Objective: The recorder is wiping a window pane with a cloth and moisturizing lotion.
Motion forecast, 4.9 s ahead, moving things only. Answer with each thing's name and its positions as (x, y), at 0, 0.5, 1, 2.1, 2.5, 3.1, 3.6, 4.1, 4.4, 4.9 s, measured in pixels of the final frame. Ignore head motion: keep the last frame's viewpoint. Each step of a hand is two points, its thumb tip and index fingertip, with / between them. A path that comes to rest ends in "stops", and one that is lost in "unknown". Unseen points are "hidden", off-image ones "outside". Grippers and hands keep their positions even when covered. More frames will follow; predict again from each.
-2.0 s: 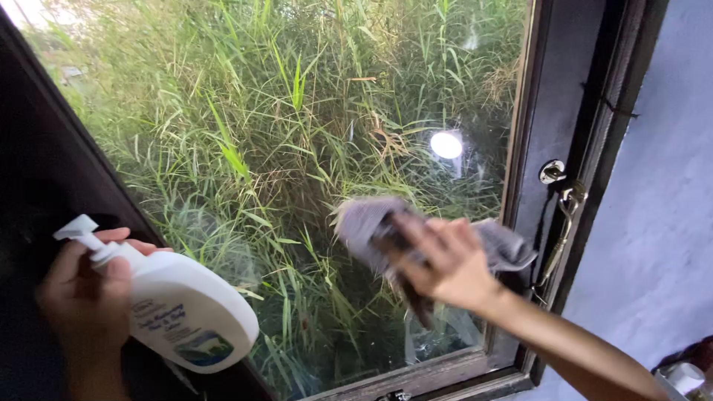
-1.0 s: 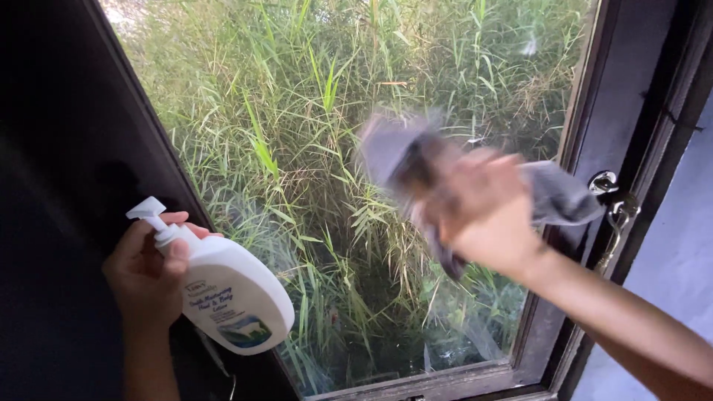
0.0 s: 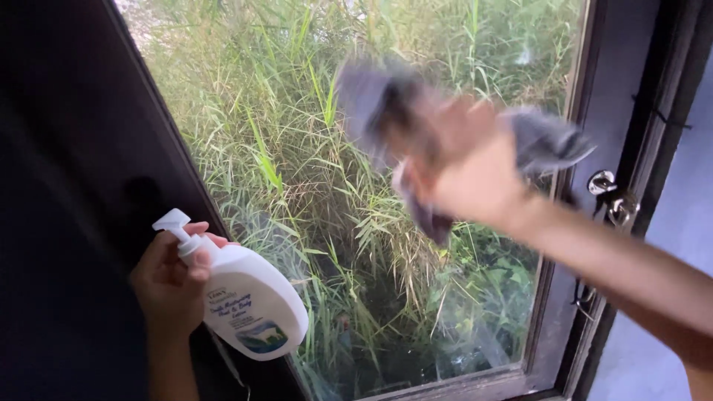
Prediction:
white lotion pump bottle: (245, 297) (244, 302) (238, 308) (224, 314) (212, 314) (194, 306) (184, 295) (198, 303) (234, 310) (283, 265)
gray cleaning cloth: (435, 136) (431, 186) (477, 209) (509, 212) (464, 260) (432, 220) (410, 243) (427, 284) (470, 272) (493, 280)
left hand: (206, 251)/(202, 230) (204, 255)/(202, 234) (196, 263)/(192, 242) (196, 273)/(190, 250) (194, 279)/(184, 258) (188, 274)/(171, 254) (178, 256)/(164, 237) (178, 259)/(167, 236) (225, 263)/(194, 244) (275, 163)/(244, 79)
right hand: (424, 147)/(415, 127) (412, 191)/(394, 170) (455, 220)/(455, 192) (500, 229)/(500, 197) (459, 282)/(465, 253) (432, 249)/(448, 212) (422, 250)/(422, 233) (413, 298)/(409, 274) (464, 286)/(468, 259) (483, 294)/(490, 267)

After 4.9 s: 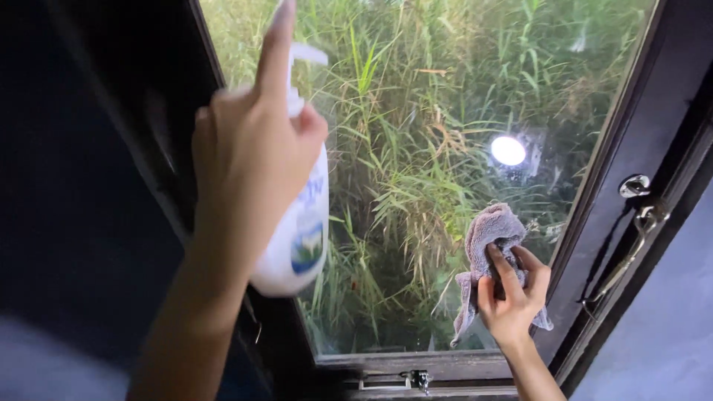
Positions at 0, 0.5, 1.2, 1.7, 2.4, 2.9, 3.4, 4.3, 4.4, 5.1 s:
white lotion pump bottle: (295, 200) (303, 189) (397, 255) (404, 263) (388, 263) (345, 282) (318, 288) (320, 276) (317, 272) (301, 250)
gray cleaning cloth: (496, 262) (497, 260) (502, 259) (499, 260) (500, 260) (501, 258) (497, 248) (437, 193) (426, 207) (411, 258)
left hand: (301, 103)/(283, 9) (310, 90)/(307, 29) (418, 192)/(430, 148) (417, 219)/(425, 182) (396, 218)/(406, 188) (354, 243)/(348, 197) (322, 244)/(312, 201) (284, 233)/(291, 222) (273, 229)/(287, 223) (187, 219)/(227, 209)
right hand: (484, 275)/(495, 249) (485, 274)/(495, 247) (490, 273)/(501, 246) (489, 275)/(500, 248) (488, 276)/(499, 249) (487, 272)/(501, 246) (486, 264)/(495, 241) (420, 208)/(424, 157) (399, 211)/(386, 197) (394, 277)/(384, 242)

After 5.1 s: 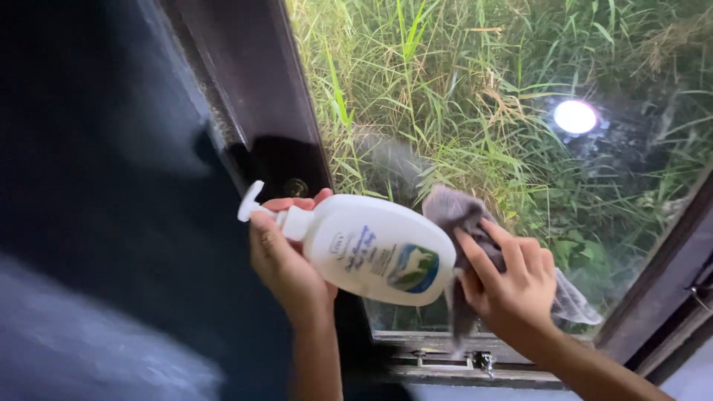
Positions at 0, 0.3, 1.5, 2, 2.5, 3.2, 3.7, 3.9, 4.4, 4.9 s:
white lotion pump bottle: (368, 246) (388, 243) (358, 261) (345, 252) (325, 235) (323, 236) (324, 240) (328, 245) (330, 249) (330, 256)
gray cleaning cloth: (485, 251) (480, 229) (583, 86) (572, 76) (572, 93) (581, 84) (544, 80) (439, 115) (412, 180) (471, 226)
left hand: (254, 219)/(290, 205) (277, 219)/(310, 200) (309, 261)/(323, 240) (313, 252)/(296, 222) (321, 237)/(290, 213) (339, 241)/(278, 209) (316, 240)/(305, 223) (313, 245)/(305, 222) (307, 249)/(301, 224) (311, 254)/(303, 226)
right hand: (463, 270)/(454, 234) (456, 240)/(463, 207) (556, 63)/outside (544, 58)/(519, 10) (564, 113)/(542, 74) (567, 103)/(557, 56) (526, 71)/(503, 28) (412, 131)/(403, 115) (382, 192)/(365, 166) (465, 226)/(473, 234)

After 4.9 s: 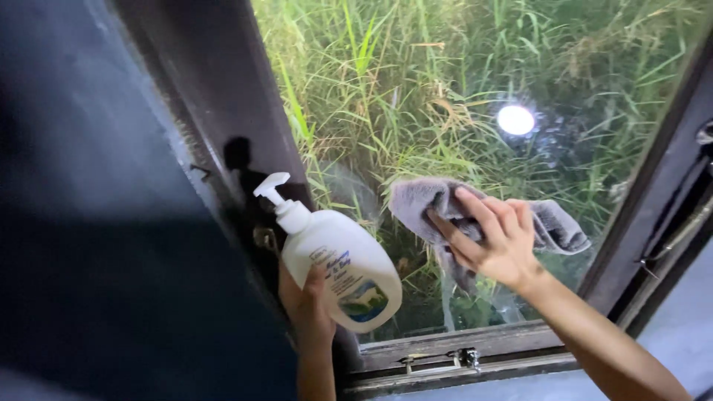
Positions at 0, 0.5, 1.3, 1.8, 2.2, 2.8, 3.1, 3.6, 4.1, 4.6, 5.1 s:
white lotion pump bottle: (336, 265) (312, 248) (265, 198) (269, 201) (268, 200) (266, 201) (277, 208) (288, 213) (291, 211) (292, 200) (291, 203)
gray cleaning cloth: (468, 221) (532, 208) (559, 174) (518, 223) (514, 218) (505, 197) (643, 70) (626, 87) (586, 161) (601, 194) (627, 185)
left hand: (318, 265)/(304, 238) (297, 252)/(278, 228) (250, 204)/(226, 168) (257, 213)/(232, 170) (256, 211)/(229, 169) (257, 213)/(230, 177) (269, 217)/(240, 186) (281, 220)/(246, 187) (288, 215)/(254, 184) (288, 202)/(258, 176) (288, 206)/(255, 179)
right hand: (462, 222)/(471, 227) (510, 208)/(508, 189) (542, 194)/(550, 178) (512, 220)/(510, 200) (518, 211)/(520, 203) (474, 211)/(445, 200) (627, 79)/(639, 15) (609, 93)/(605, 64) (545, 173)/(549, 142) (572, 180)/(557, 175) (611, 184)/(594, 165)

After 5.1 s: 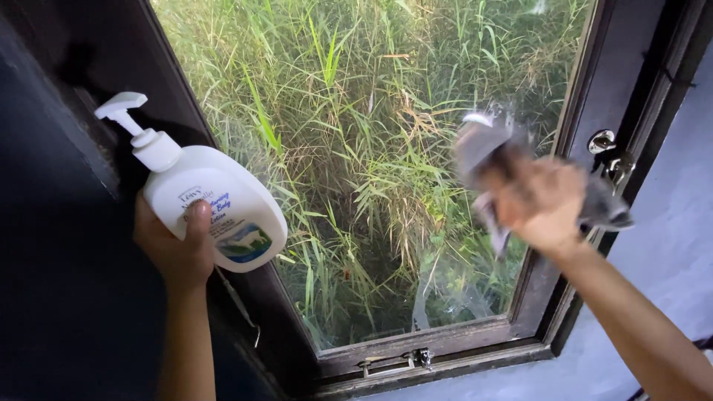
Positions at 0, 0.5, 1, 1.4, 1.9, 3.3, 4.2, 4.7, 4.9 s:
white lotion pump bottle: (209, 200) (207, 202) (210, 204) (213, 201) (218, 201) (216, 198) (209, 214) (196, 209) (200, 213)
gray cleaning cloth: (518, 178) (539, 155) (528, 112) (441, 193) (409, 227) (405, 209) (527, 92) (483, 230) (509, 95)
left hand: (204, 203)/(174, 179) (200, 204)/(173, 177) (203, 205)/(174, 180) (206, 203)/(177, 176) (213, 206)/(183, 179) (212, 199)/(181, 171) (201, 216)/(172, 189) (193, 215)/(168, 196) (195, 222)/(166, 193)
right hand: (508, 178)/(489, 161) (538, 161)/(518, 136) (515, 107)/(512, 69) (414, 215)/(410, 168) (378, 223)/(373, 209) (385, 189)/(379, 180) (522, 96)/(538, 77) (482, 233)/(493, 226) (510, 81)/(528, 90)

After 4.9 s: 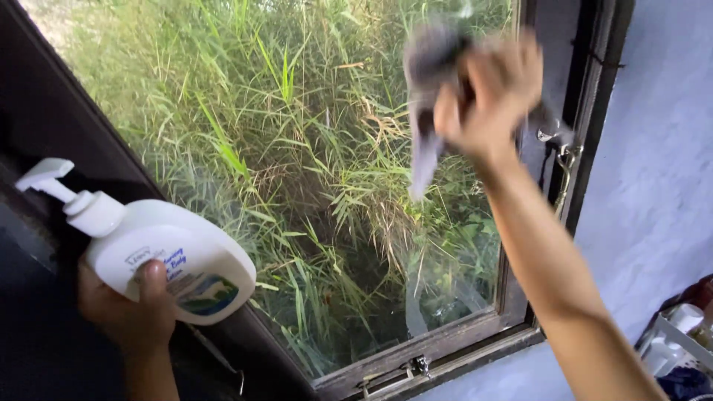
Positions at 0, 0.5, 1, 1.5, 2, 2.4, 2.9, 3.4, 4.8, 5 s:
gray cleaning cloth: (455, 91) (432, 270) (409, 59) (405, 278) (341, 113) (381, 302) (383, 188) (467, 211) (400, 229) (481, 188)
right hand: (453, 78)/(471, 85) (423, 276)/(429, 264) (370, 15)/outside (387, 283)/(398, 262) (324, 115)/(325, 82) (369, 310)/(370, 292) (372, 199)/(385, 185) (446, 234)/(478, 212) (391, 250)/(398, 230) (446, 208)/(473, 190)

